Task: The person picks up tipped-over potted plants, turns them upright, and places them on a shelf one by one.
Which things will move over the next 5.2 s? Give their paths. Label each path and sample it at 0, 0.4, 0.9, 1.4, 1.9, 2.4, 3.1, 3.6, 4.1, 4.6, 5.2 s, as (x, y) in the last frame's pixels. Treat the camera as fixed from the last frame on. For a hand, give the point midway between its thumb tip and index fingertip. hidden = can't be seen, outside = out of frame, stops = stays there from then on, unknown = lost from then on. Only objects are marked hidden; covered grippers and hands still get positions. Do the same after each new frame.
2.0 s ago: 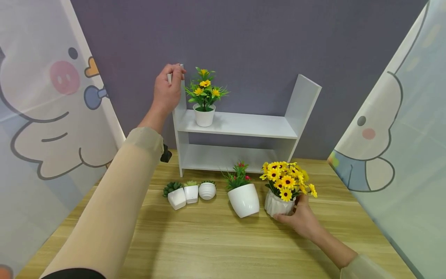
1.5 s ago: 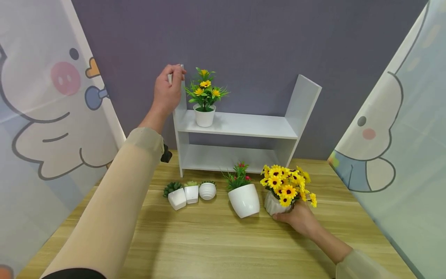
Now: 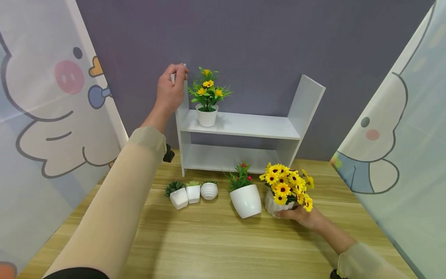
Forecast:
sunflowers in ribbed white pot: (283, 191) (285, 183) (281, 165) (274, 143) (263, 115) (257, 100) (250, 99) (245, 100) stops
right hand: (280, 204) (282, 194) (280, 177) (274, 160) (262, 134) (256, 117) (250, 113) (245, 114) stops

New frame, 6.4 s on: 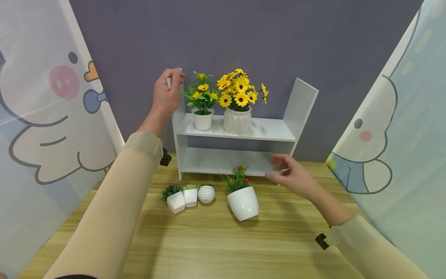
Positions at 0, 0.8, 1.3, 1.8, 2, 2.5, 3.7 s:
right hand: (271, 167) (262, 206) (251, 204) (249, 207) (251, 208) stops

